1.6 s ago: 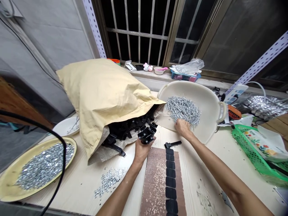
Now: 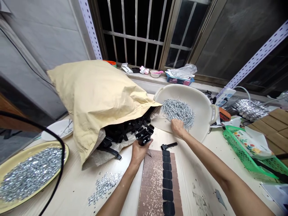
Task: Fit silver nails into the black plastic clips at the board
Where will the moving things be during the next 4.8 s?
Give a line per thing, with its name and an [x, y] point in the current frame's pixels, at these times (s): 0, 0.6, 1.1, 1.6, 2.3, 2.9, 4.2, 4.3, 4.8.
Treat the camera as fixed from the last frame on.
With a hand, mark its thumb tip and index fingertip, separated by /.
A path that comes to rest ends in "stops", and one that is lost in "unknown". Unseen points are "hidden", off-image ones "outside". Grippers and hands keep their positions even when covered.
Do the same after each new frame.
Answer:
bunch of black plastic clips: [144, 134] [151, 137] [160, 143] [141, 157] [153, 146] [170, 141] [170, 144] stops
black plastic clip with nail: hidden hidden hidden hidden hidden hidden outside [180, 214] [181, 202]
left hand: [153, 139]/[151, 140] [156, 144]/[153, 144] [160, 149]/[161, 149] [165, 171]/[161, 159] [159, 158]/[156, 155] [168, 144]/[168, 140] outside/[175, 192] [153, 215]/[157, 184] [125, 178]/[125, 179]
right hand: [175, 123]/[174, 123] [159, 127]/[159, 130] [177, 144]/[170, 147] [207, 168]/[191, 154] [183, 150]/[173, 140] [181, 150]/[179, 150] [161, 183]/[158, 184] [161, 180]/[159, 182] [162, 178]/[157, 174]

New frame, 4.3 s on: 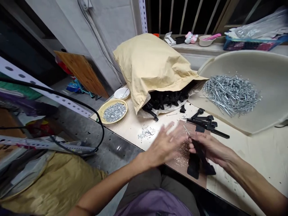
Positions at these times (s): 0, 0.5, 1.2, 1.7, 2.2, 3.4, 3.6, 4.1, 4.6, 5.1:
black plastic clip with nail: [203, 161] [206, 154] [210, 145] [225, 147] [232, 148] [242, 155] [254, 152] [250, 151] [246, 150] [254, 147]
left hand: [179, 152]/[186, 137] [158, 131]/[158, 132] [172, 128]/[173, 129] [177, 128]/[177, 128] [181, 129]/[181, 128] [195, 136]/[196, 136] [193, 136]/[195, 134] [187, 136]/[188, 129] stops
right hand: [190, 136]/[187, 138] [191, 136]/[187, 133] [184, 135]/[177, 129] [188, 134]/[183, 130] [191, 135]/[190, 133] [205, 141]/[202, 140] [212, 137]/[208, 136] [208, 144]/[204, 146] [207, 143]/[203, 144] [208, 139]/[204, 141]

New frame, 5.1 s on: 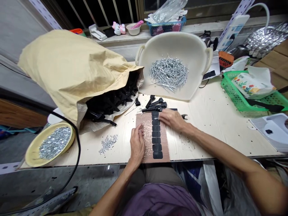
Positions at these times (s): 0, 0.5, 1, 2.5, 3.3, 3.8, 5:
black plastic clip with nail: [183, 116] [180, 131] hidden [181, 122] stops
left hand: [141, 131]/[143, 124] [153, 136]/[155, 133] [146, 129]/[147, 123] [114, 136]/[116, 136] [112, 135]/[115, 136] [112, 137]/[114, 139] [132, 128]/[134, 129]
right hand: [159, 124]/[159, 126] [157, 134]/[158, 134] [167, 128]/[165, 129] [139, 128]/[135, 125] [140, 134]/[136, 131] [141, 135]/[137, 132] [142, 131]/[137, 127]

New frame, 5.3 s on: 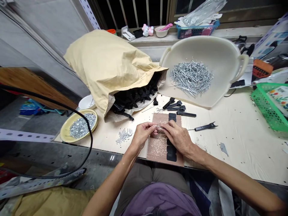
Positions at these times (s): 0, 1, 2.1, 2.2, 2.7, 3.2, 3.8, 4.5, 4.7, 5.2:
black plastic clip with nail: hidden [199, 115] [188, 124] [188, 124] [194, 127] [200, 129] hidden hidden hidden hidden
right hand: [163, 130]/[160, 126] [181, 122]/[177, 124] [165, 124]/[167, 126] [165, 125]/[167, 126] [166, 124]/[170, 129] [171, 125]/[171, 125] [183, 128]/[183, 128] [182, 125]/[181, 128] [181, 126]/[180, 129] [180, 132]/[181, 134]

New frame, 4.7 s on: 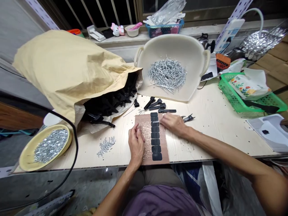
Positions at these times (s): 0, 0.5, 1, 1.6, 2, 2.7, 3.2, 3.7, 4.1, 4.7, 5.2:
black plastic clip with nail: hidden hidden hidden hidden [144, 110] [157, 132] [165, 133] [170, 129] [171, 129] [170, 129] [170, 132]
left hand: [140, 130]/[138, 124] [140, 131]/[138, 125] [141, 132]/[143, 127] [123, 141]/[125, 135] [108, 136]/[111, 134] [122, 129]/[123, 131] [130, 130]/[130, 128] [136, 129]/[136, 126] [137, 129]/[138, 128] [138, 131]/[138, 130] [137, 132]/[138, 131]
right hand: [162, 126]/[162, 128] [162, 132]/[163, 133] [160, 130]/[160, 130] [145, 113]/[142, 113] [140, 110]/[136, 109] [135, 133]/[128, 129] [141, 132]/[138, 129] [145, 130]/[145, 129] [145, 130]/[147, 130] stops

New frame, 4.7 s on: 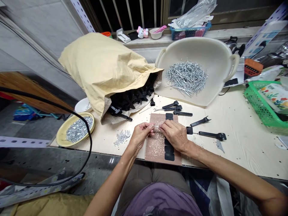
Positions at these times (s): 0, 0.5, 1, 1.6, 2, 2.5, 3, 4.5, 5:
black plastic clip with nail: [188, 130] [187, 133] [189, 132] [189, 134] [190, 133] [192, 132] [198, 119] [197, 128] [201, 129]
left hand: [155, 126]/[154, 126] [155, 127]/[154, 126] [156, 127]/[156, 127] [157, 127]/[156, 127] [158, 127]/[157, 127] [160, 126]/[160, 128] [159, 129]/[160, 123] [155, 127]/[156, 122] [155, 128]/[156, 122]
right hand: [161, 128]/[162, 129] [160, 129]/[162, 129] [162, 129]/[162, 129] [162, 129]/[163, 129] [163, 129]/[164, 131] [167, 129]/[164, 128] [175, 118]/[174, 119] [176, 133]/[174, 134] [176, 133]/[175, 134]

